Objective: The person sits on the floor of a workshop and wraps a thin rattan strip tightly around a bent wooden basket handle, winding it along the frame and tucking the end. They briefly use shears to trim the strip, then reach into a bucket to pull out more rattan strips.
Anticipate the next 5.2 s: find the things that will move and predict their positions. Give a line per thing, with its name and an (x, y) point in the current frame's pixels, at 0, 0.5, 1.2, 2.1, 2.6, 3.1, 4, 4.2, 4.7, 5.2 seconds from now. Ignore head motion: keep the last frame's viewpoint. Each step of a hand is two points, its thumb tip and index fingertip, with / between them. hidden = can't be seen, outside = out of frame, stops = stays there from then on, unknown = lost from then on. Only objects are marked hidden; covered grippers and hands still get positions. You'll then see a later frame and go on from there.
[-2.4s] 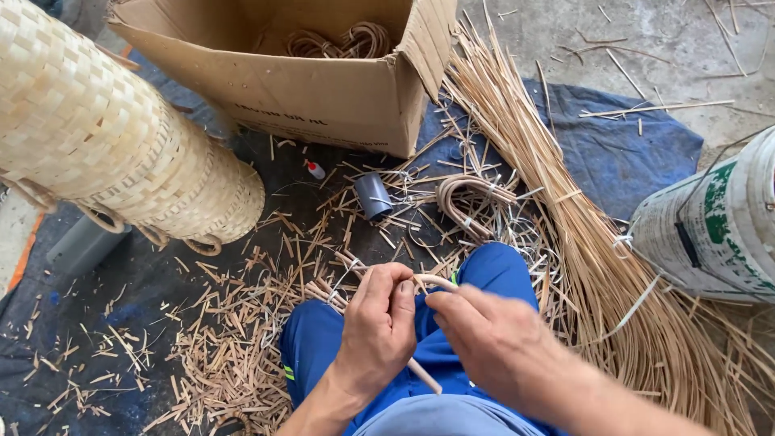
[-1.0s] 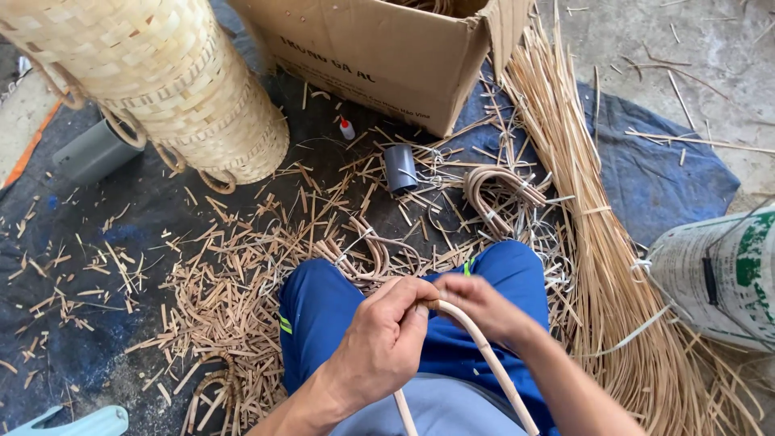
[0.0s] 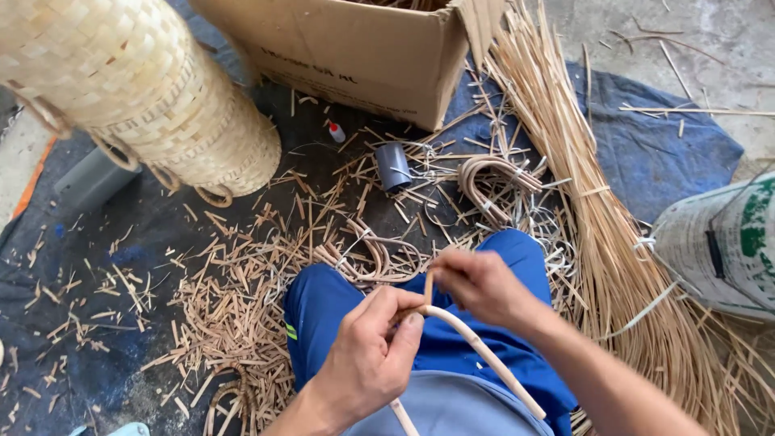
bent wooden basket handle: (429, 311) (419, 296) (428, 281) (428, 287) (437, 285) (419, 272) (432, 304) (427, 291) (422, 298) (433, 318)
thin brown rattan binding strip: (429, 287) (420, 324) (435, 311) (430, 273) (431, 314) (425, 304) (439, 324) (436, 312) (436, 311) (439, 291)
left hand: (417, 318)/(419, 305) (399, 302)/(407, 286) (411, 282)/(417, 270) (421, 289)/(422, 283) (421, 289)/(431, 276) (401, 277)/(412, 268) (424, 305)/(432, 294) (412, 300)/(424, 285) (416, 313)/(420, 287) (427, 326)/(437, 314)
right hand: (436, 276)/(435, 281) (440, 369)/(449, 367) (466, 348)/(457, 328) (447, 269)/(442, 257) (438, 340)/(418, 316) (446, 334)/(438, 334) (461, 385)/(446, 353) (460, 355)/(453, 326) (451, 329)/(435, 334) (445, 271)/(444, 277)

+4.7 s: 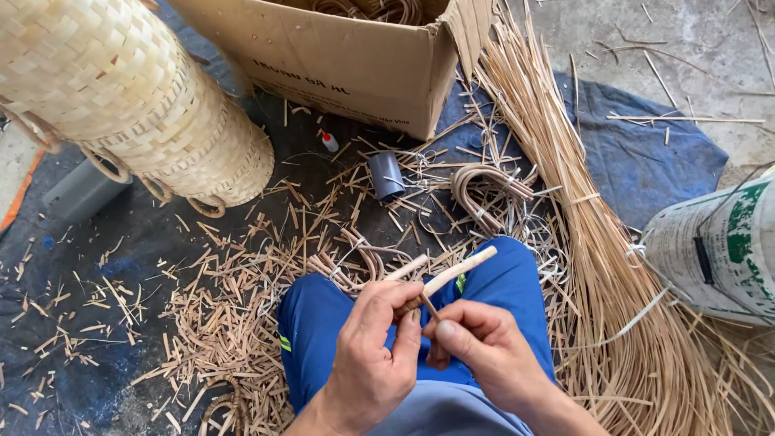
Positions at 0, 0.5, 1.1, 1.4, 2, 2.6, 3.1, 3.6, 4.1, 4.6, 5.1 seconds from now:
bent wooden basket handle: (418, 298) (429, 317) (422, 289) (433, 314) (432, 290) (424, 300) (432, 324) (430, 291) (447, 305) (468, 312) (464, 312)
thin brown rattan binding strip: (431, 310) (434, 290) (430, 307) (437, 295) (443, 319) (430, 317) (448, 321) (440, 305) (467, 301) (513, 349) (561, 313)
left hand: (412, 314)/(416, 287) (423, 326)/(433, 314) (415, 299)/(425, 288) (429, 318)/(432, 315) (427, 306)/(427, 286) (413, 313)/(424, 300) (437, 332)/(441, 319) (422, 303)/(431, 288) (449, 315)/(449, 298) (467, 322)/(470, 308) (464, 319)/(465, 310)
right hand: (447, 328)/(431, 334) (440, 269)/(438, 276) (449, 344)/(438, 336) (447, 279)/(449, 280) (454, 349)/(456, 331) (442, 326)/(437, 336) (463, 324)/(465, 313) (447, 323)/(455, 338) (482, 310)/(483, 300) (553, 387)/(556, 388) (694, 394)/(699, 394)

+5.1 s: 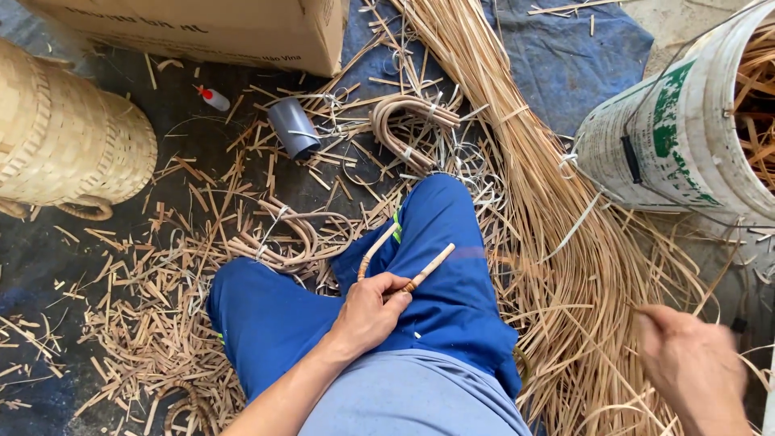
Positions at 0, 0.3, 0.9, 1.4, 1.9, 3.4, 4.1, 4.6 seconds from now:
thin brown rattan binding strip: (509, 259) (446, 193) (448, 185) (443, 185) (446, 188) (446, 192) (414, 202) (402, 209)
right hand: (635, 319)/(640, 315) (479, 271)/(478, 276) (439, 224)/(447, 234) (430, 238)/(438, 244) (433, 235)/(441, 243) (421, 253)/(426, 254) (416, 278)/(407, 265) (415, 286)/(404, 267)

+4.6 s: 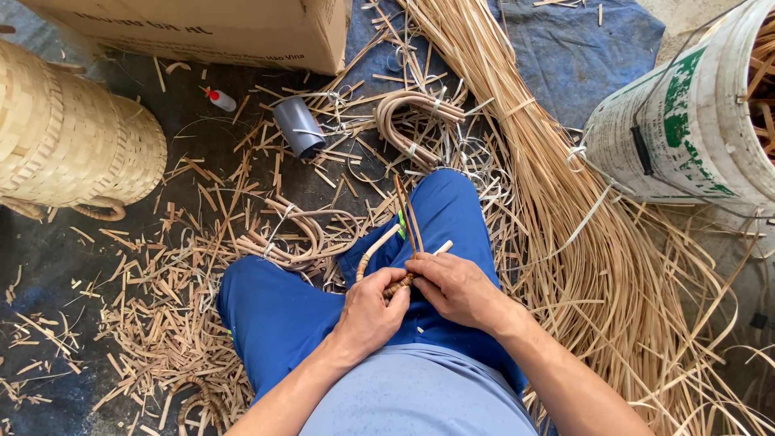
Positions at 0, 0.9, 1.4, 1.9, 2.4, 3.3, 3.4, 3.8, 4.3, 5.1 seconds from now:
bent wooden basket handle: (398, 285) (401, 286) (403, 290) (407, 289) (415, 294) (404, 295) (404, 296) (397, 274) (349, 239) (376, 290)
thin brown rattan binding strip: (404, 206) (429, 186) (420, 206) (429, 196) (439, 215) (434, 221) (434, 219) (460, 191) (352, 325) (370, 359)
left hand: (406, 289)/(405, 274) (407, 289)/(408, 274) (408, 294)/(411, 283) (408, 296)/(413, 279) (412, 307)/(419, 287) (409, 304)/(414, 285) (405, 302)/(412, 284) (395, 281)/(397, 257) (348, 253)/(347, 228) (369, 305)/(373, 283)
right hand: (419, 284)/(407, 265) (418, 255)/(423, 247) (417, 270)/(423, 256) (426, 287)/(424, 277) (432, 285)/(441, 299) (426, 297)/(438, 310) (425, 300)/(435, 310) (401, 293)/(399, 304) outside (388, 300)/(390, 292)

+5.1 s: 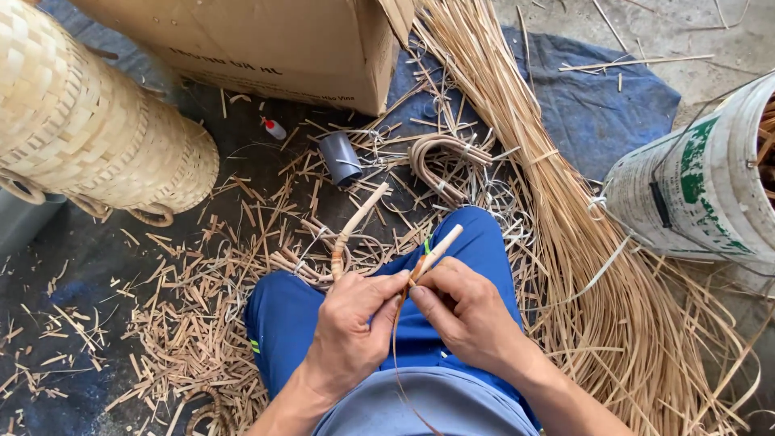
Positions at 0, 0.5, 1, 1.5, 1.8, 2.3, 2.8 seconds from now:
bent wooden basket handle: (406, 283) (406, 298) (409, 306) (404, 343) (389, 429) (391, 428) (386, 411)
thin brown rattan binding strip: (395, 345) (382, 345) (407, 325) (430, 366) (454, 417) (324, 422) (375, 376)
left hand: (398, 296)/(404, 276) (393, 307)/(408, 287) (406, 320)/(411, 293) (369, 363)/(361, 318) (331, 404)/(345, 392) (326, 403)/(338, 400) (328, 386)/(339, 384)
right hand: (416, 293)/(417, 288) (423, 304)/(421, 305) (429, 302)/(423, 294) (401, 305)/(403, 311) (363, 394)/(365, 395) (371, 404)/(408, 389) (395, 375)/(391, 342)

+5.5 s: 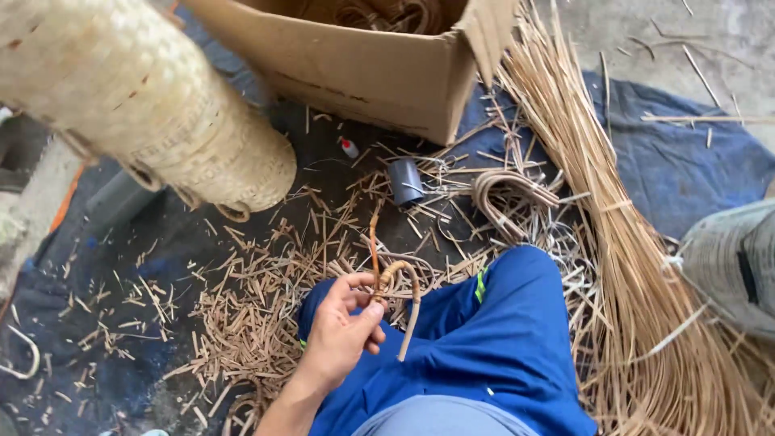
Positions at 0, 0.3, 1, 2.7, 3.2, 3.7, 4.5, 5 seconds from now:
bent wooden basket handle: (398, 268) (391, 281) (381, 337) hidden hidden hidden hidden hidden
thin brown rattan binding strip: (374, 248) (373, 250) (391, 283) hidden hidden hidden hidden hidden
yellow-handled shears: hidden (586, 371) (466, 328) hidden hidden hidden hidden hidden
long tan rattan strip: hidden hidden hidden hidden outside outside (665, 310) (718, 327)
left hand: (377, 308)/(374, 284) (379, 318)/(379, 290) (375, 340)/(356, 284) unknown

